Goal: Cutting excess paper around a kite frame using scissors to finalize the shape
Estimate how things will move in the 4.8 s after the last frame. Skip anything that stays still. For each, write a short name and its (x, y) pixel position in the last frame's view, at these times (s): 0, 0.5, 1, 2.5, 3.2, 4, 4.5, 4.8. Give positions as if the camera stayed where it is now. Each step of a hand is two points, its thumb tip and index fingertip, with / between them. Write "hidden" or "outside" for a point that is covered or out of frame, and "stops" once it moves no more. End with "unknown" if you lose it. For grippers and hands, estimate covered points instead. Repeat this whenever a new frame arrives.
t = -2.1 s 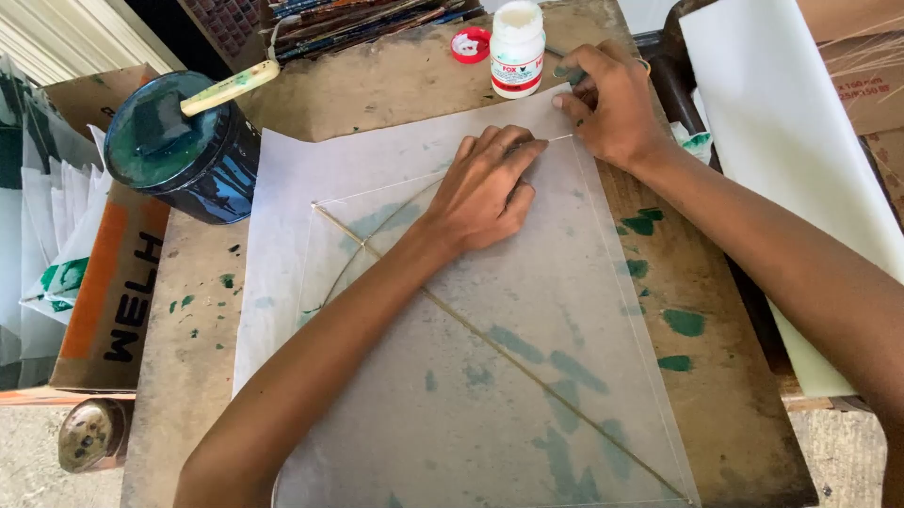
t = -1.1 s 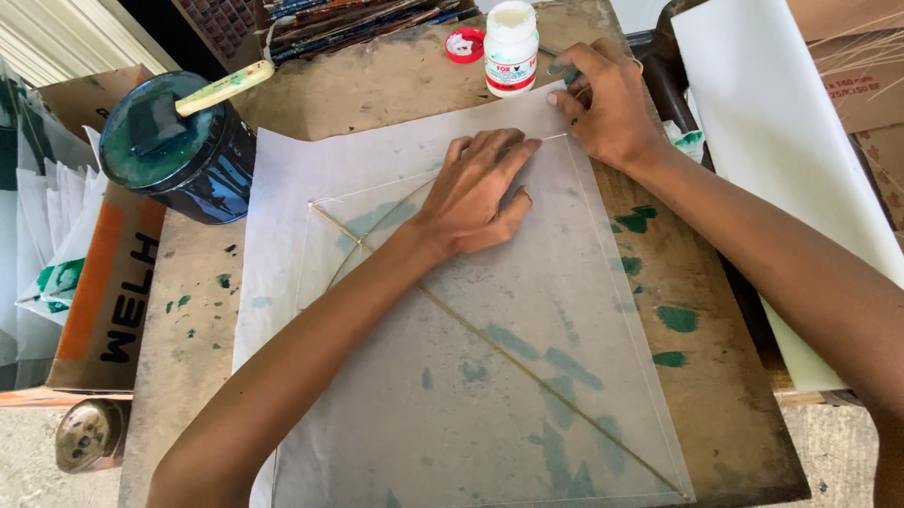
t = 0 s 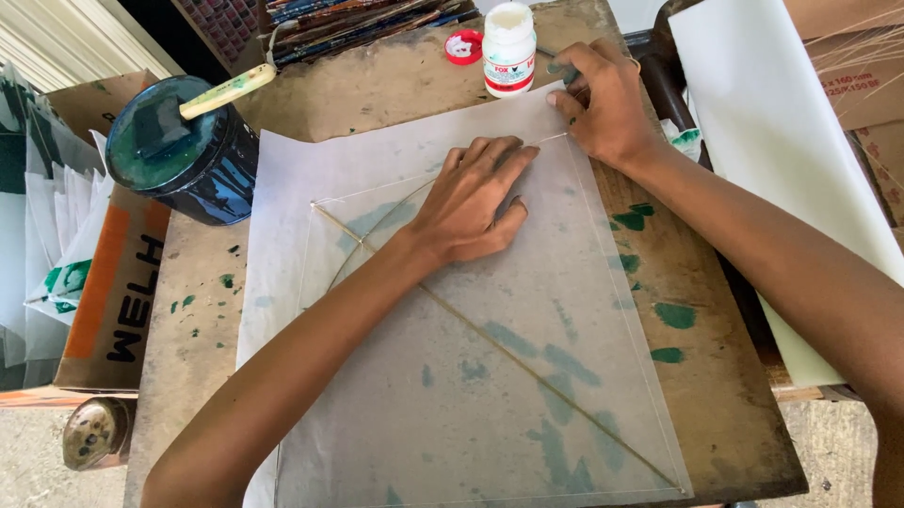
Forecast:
left hand: (518, 203)/(537, 152) (517, 204)/(535, 152) (518, 206)/(540, 152) (553, 224)/(561, 152) (554, 224)/(564, 154) (552, 225)/(564, 153) (551, 226)/(560, 144) (551, 227)/(558, 135)
right hand: (549, 96)/(554, 66) (549, 97)/(554, 68) (550, 100)/(554, 69) (549, 99)/(560, 68) (553, 97)/(571, 57) (576, 92)/(569, 83) (571, 120)/(575, 105) (577, 133)/(571, 96)

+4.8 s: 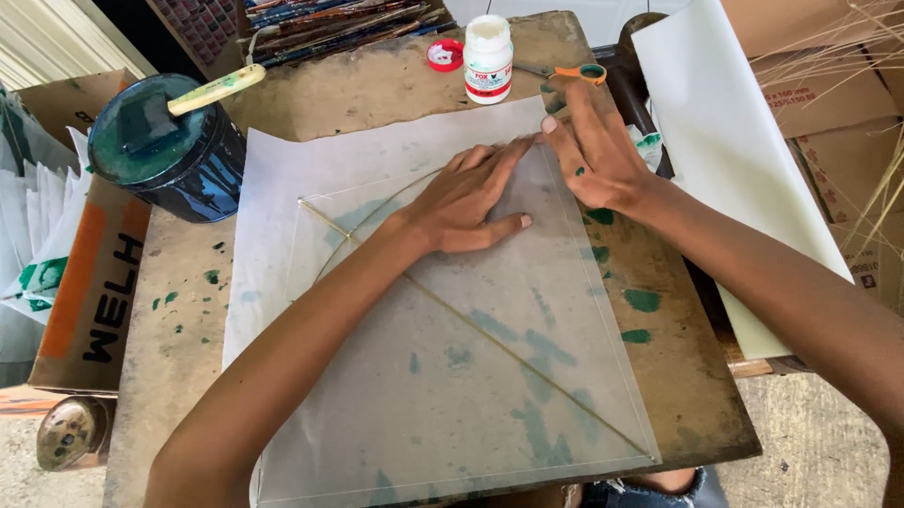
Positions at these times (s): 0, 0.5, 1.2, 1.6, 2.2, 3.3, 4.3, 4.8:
translucent white paper kite with bamboo frame: (441, 302) (441, 302) (441, 302) (441, 302) (441, 302) (421, 290) (437, 298) (454, 290)
left hand: (529, 221)/(535, 137) (519, 202)/(523, 133) (509, 199)/(517, 137) (498, 197)/(513, 153) (448, 177)/(462, 154) (357, 229)/(352, 225) (361, 244)/(351, 247) (411, 208)/(409, 196)
right hand: (552, 132)/(546, 100) (540, 128)/(540, 88) (539, 124)/(535, 89) (532, 135)/(529, 99) (524, 135)/(520, 107) (409, 194)/(393, 182) (423, 184)/(412, 178) (545, 107)/(548, 86)

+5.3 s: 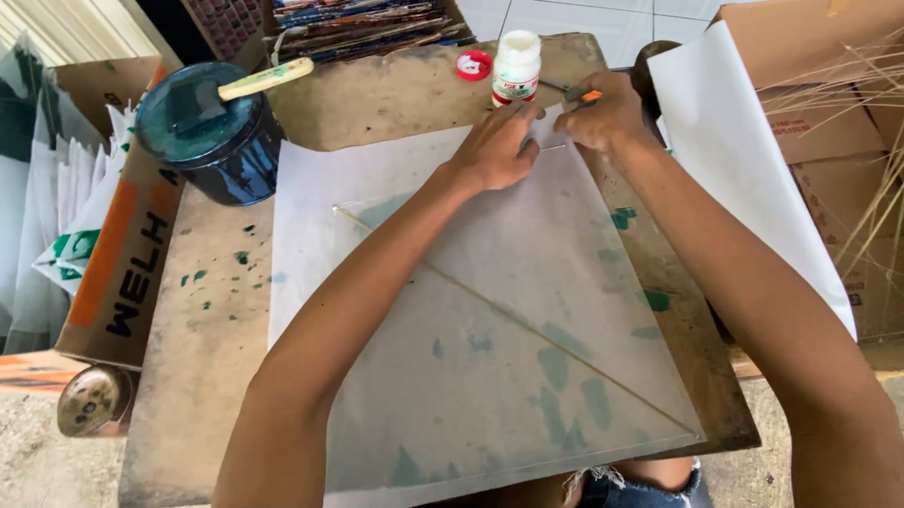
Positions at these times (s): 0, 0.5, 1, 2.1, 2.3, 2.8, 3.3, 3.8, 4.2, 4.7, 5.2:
translucent white paper kite with bamboo frame: (473, 295) (474, 296) (479, 315) (492, 334) (478, 336) (442, 334) (445, 334) (452, 336) (441, 330) (429, 334) (435, 335)
left hand: (531, 144)/(542, 117) (536, 127)/(564, 104) (515, 194)/(517, 173) (424, 251)/(424, 248) (421, 244)/(421, 245) (426, 236)/(437, 242) (451, 247)/(462, 255) (386, 261)/(397, 245) (271, 295)/(266, 258) (209, 290)/(224, 269) (222, 266)/(237, 257)
right hand: (558, 127)/(569, 108) (567, 135)/(575, 98) (619, 153)/(628, 121) (469, 228)/(450, 209) (480, 227)/(457, 205) (502, 244)/(477, 219) (520, 268)/(492, 236) (492, 257)/(468, 230) (347, 263)/(335, 244) (279, 274)/(263, 257) (273, 273)/(271, 265)

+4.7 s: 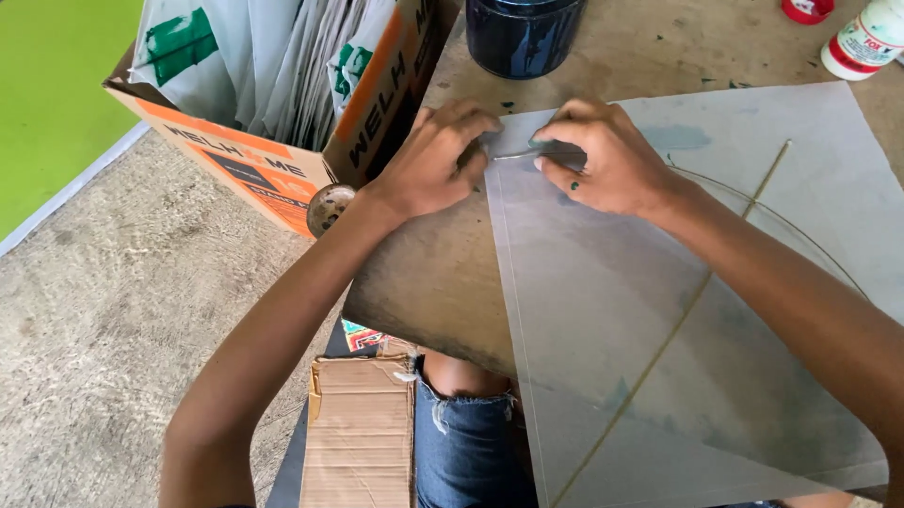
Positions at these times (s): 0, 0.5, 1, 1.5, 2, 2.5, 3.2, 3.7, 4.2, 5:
left hand: (481, 152)/(500, 136) (487, 133)/(502, 130) (511, 126)/(507, 132) (517, 135)/(514, 124) (524, 143)/(517, 134) (502, 137)/(505, 118) (518, 137)/(520, 119) (524, 123)/(536, 114) (530, 122)/(531, 115) (504, 118)/(506, 122)
right hand: (545, 162)/(538, 139) (538, 160)/(538, 150) (537, 159)/(534, 144) (554, 160)/(540, 127) (570, 161)/(555, 121) (564, 164)/(552, 116) (566, 169)/(552, 124) (567, 165)/(554, 121) (568, 167)/(555, 126) (578, 154)/(567, 125)

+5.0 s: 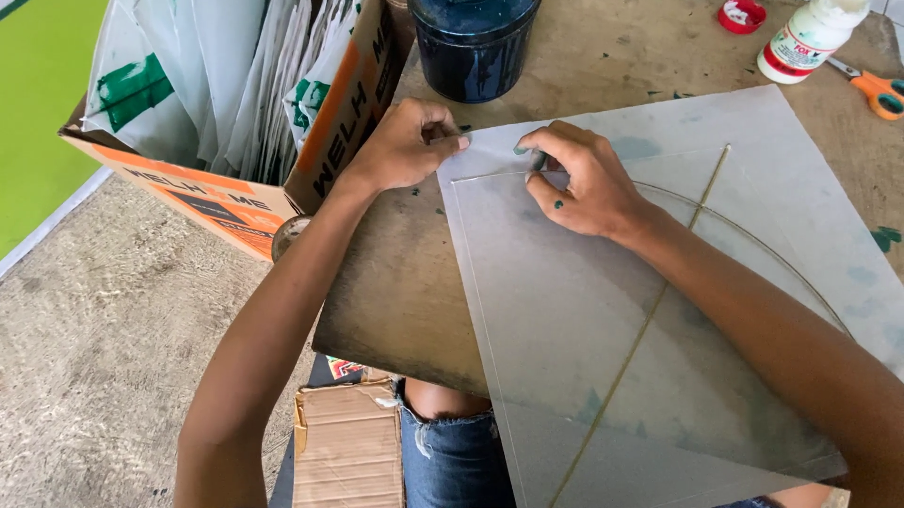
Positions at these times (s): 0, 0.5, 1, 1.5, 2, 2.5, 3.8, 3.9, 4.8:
left hand: (460, 142)/(462, 145) (465, 140)/(456, 154) (467, 143)/(456, 154) (465, 140)/(451, 153) (465, 140)/(453, 152) (465, 140)/(453, 152) (462, 183)/(463, 135) stops
right hand: (533, 173)/(519, 146) (533, 177)/(520, 156) (512, 183)/(494, 177) (509, 204)/(478, 183) (504, 211)/(474, 186) (503, 212)/(471, 183) (500, 219)/(469, 167) stops

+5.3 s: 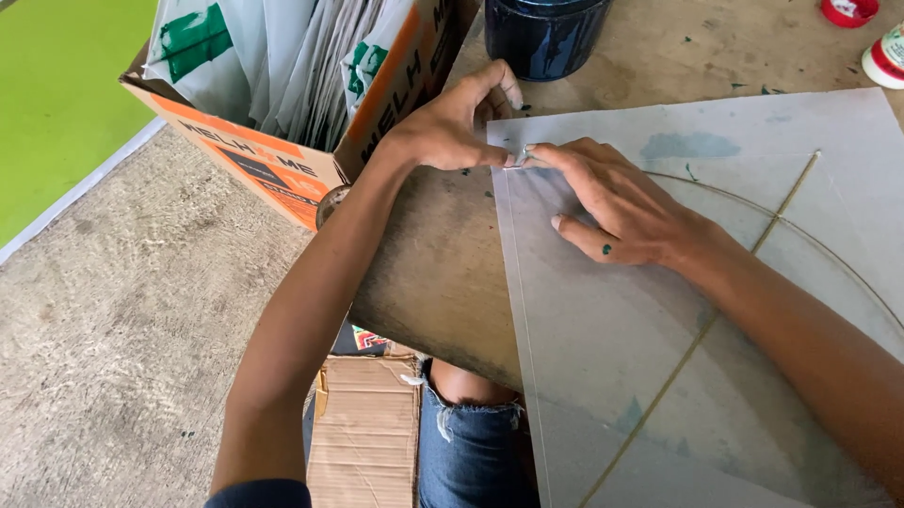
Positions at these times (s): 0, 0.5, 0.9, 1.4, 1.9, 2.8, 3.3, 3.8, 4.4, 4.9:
translucent white paper kite with bamboo frame: (722, 303) (722, 303) (722, 303) (722, 303) (722, 303) (730, 301) (733, 302) (719, 309) (713, 307) (702, 310)
left hand: (516, 164)/(514, 113) (514, 169)/(519, 113) (521, 167)/(518, 114) (523, 170)/(517, 115) (517, 170)/(516, 114) (520, 169)/(522, 123) (542, 166)/(541, 128) (651, 183)/(656, 163) (694, 265)/(730, 189) (737, 315)/(769, 239)
right hand: (560, 216)/(534, 148) (565, 218)/(545, 141) (561, 224)/(536, 147) (562, 227)/(534, 149) (562, 227)/(525, 160) (605, 158)/(609, 74) (642, 180)/(628, 111) (738, 189)/(737, 122) (776, 202)/(780, 159) (834, 199)/(843, 134)

